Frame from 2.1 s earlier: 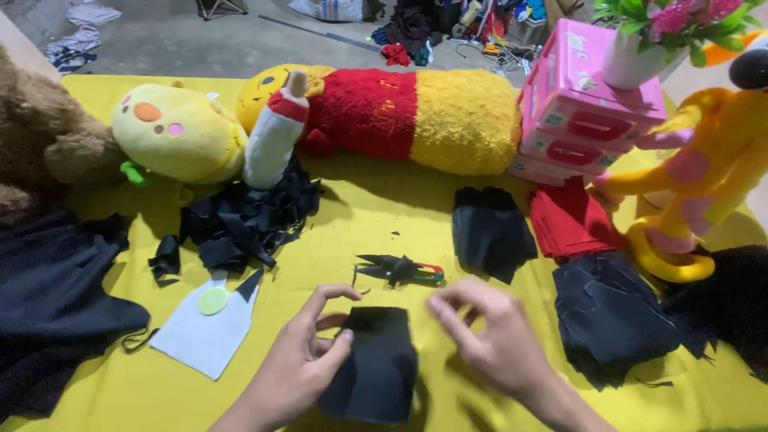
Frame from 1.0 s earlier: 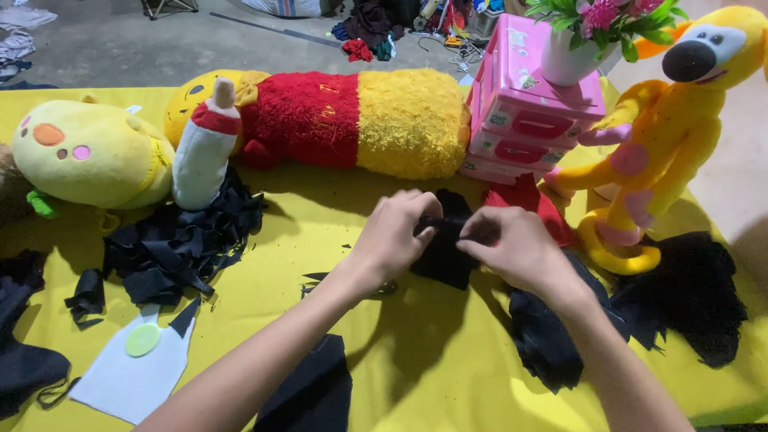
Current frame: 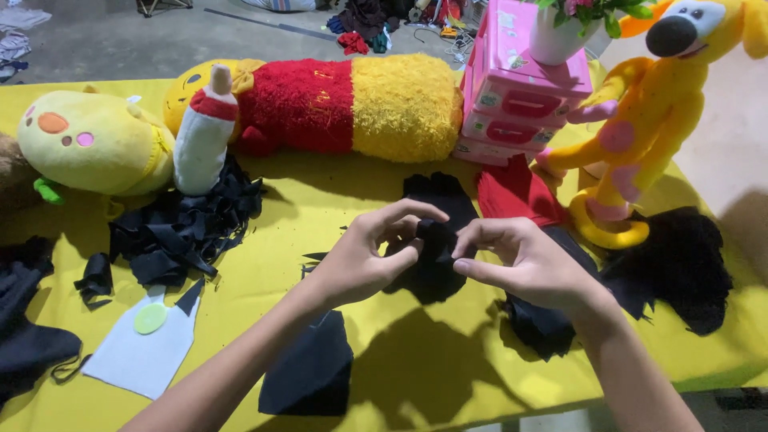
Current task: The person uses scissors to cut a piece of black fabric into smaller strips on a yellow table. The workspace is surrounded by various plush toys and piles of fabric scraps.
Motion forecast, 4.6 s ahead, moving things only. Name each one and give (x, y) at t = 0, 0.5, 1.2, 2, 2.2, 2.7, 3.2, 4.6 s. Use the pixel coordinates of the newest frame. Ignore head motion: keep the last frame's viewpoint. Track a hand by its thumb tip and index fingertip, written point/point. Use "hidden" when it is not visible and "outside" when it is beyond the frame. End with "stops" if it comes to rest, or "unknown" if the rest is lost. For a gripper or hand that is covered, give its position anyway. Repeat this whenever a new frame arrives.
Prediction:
black thread snips: (317, 262) (317, 262) (317, 262) (317, 262) (317, 262) (317, 262) (317, 262) (354, 252)
black fabric piece: (432, 260) (440, 279) (427, 298) (428, 285) (424, 288) (450, 294) (468, 289) (298, 350)
left hand: (411, 247)/(441, 217) (405, 257)/(428, 232) (421, 274)/(429, 229) (418, 263)/(432, 246) (422, 264)/(434, 244) (457, 267)/(461, 262) (471, 272)/(468, 266) (328, 343)/(318, 318)
right hand: (461, 264)/(450, 256) (462, 285)/(452, 256) (460, 279)/(451, 258) (459, 275)/(448, 271) (463, 278)/(454, 254) (475, 284)/(470, 273) (507, 283)/(499, 278) (366, 271)/(363, 257)

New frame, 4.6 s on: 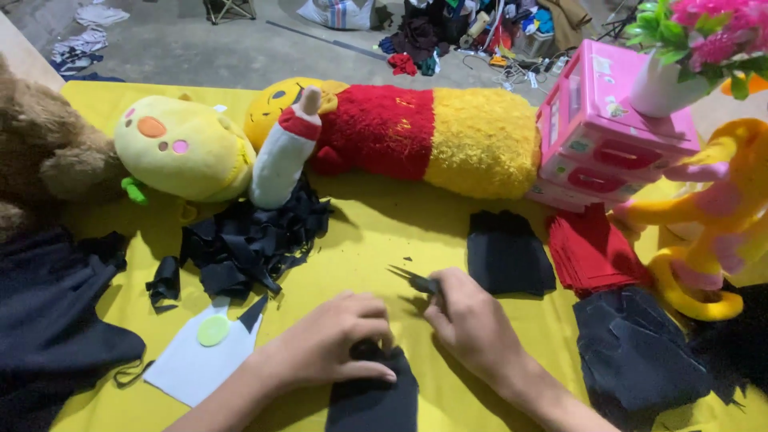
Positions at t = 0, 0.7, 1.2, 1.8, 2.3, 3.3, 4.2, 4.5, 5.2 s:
black thread snips: (420, 283) (447, 310) (419, 303) (415, 308) (414, 308) (412, 303) (453, 297) (438, 303) (436, 303)
black fabric piece: (374, 390) (386, 370) (387, 339) (388, 340) (387, 342) (390, 341) (394, 321) (383, 317) (380, 328)
left hand: (397, 382)/(385, 352) (403, 332)/(386, 286) (388, 305)/(377, 278) (392, 308)/(377, 280) (393, 309)/(375, 282) (395, 308)/(376, 282) (387, 304)/(378, 281) (373, 287)/(375, 279) (398, 312)/(399, 308)
right hand: (432, 306)/(430, 290) (415, 313)/(422, 329) (423, 315)/(412, 307) (416, 318)/(407, 314) (415, 318)/(412, 318) (418, 315)/(411, 312) (432, 300)/(433, 314) (418, 313)/(420, 320) (415, 314)/(417, 323)

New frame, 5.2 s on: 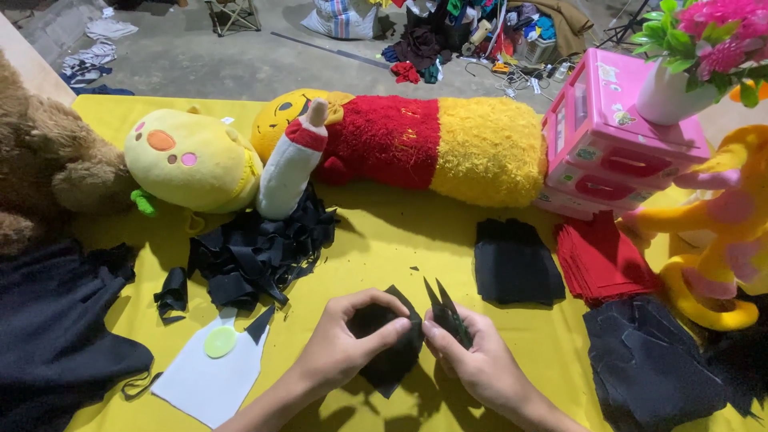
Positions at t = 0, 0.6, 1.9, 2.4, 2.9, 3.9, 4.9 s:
black thread snips: (445, 313) (439, 328) (435, 342) (433, 342) (431, 342) stops
black fabric piece: (389, 340) (374, 330) (378, 341) stops
left hand: (407, 323)/(408, 319) (395, 325)/(394, 310) (407, 344)/(407, 327) (408, 345)/(408, 328) (407, 344)/(409, 327) (407, 357)/(411, 333) (407, 349)/(410, 325)
right hand: (424, 325)/(426, 334) (442, 325)/(420, 344) (434, 342)/(473, 369) (432, 344)/(446, 371) (432, 345)/(442, 372) (430, 350)/(416, 364) (430, 342)/(454, 368)

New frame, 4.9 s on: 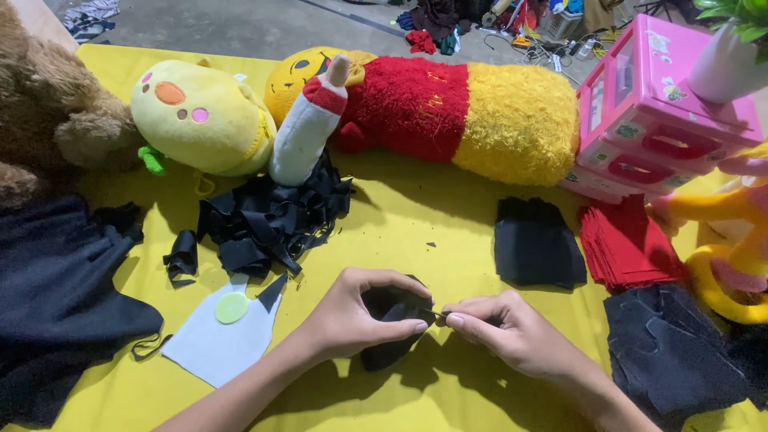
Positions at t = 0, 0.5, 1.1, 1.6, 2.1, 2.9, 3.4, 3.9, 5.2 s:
black thread snips: (442, 318) (440, 316) (444, 314) (443, 316) (442, 317) (439, 314) (438, 313) (439, 311) (454, 281)
black fabric piece: (394, 319) (393, 319) (399, 316) (398, 318) (398, 318) (401, 317) (399, 316) (398, 314) (387, 282)
left hand: (426, 326)/(429, 302) (427, 323)/(431, 299) (429, 323)/(431, 296) (427, 325)/(432, 296) (429, 326)/(433, 296) (431, 325)/(434, 291) (429, 322)/(433, 287) (430, 320)/(434, 284) (394, 266)/(396, 230)
right hand: (447, 320)/(470, 348) (445, 318)/(467, 348) (449, 315)/(468, 345) (449, 317)/(481, 345) (448, 316)/(478, 346) (446, 315)/(471, 346) (445, 312)/(466, 347) (444, 311)/(474, 343) (461, 287)/(438, 285)

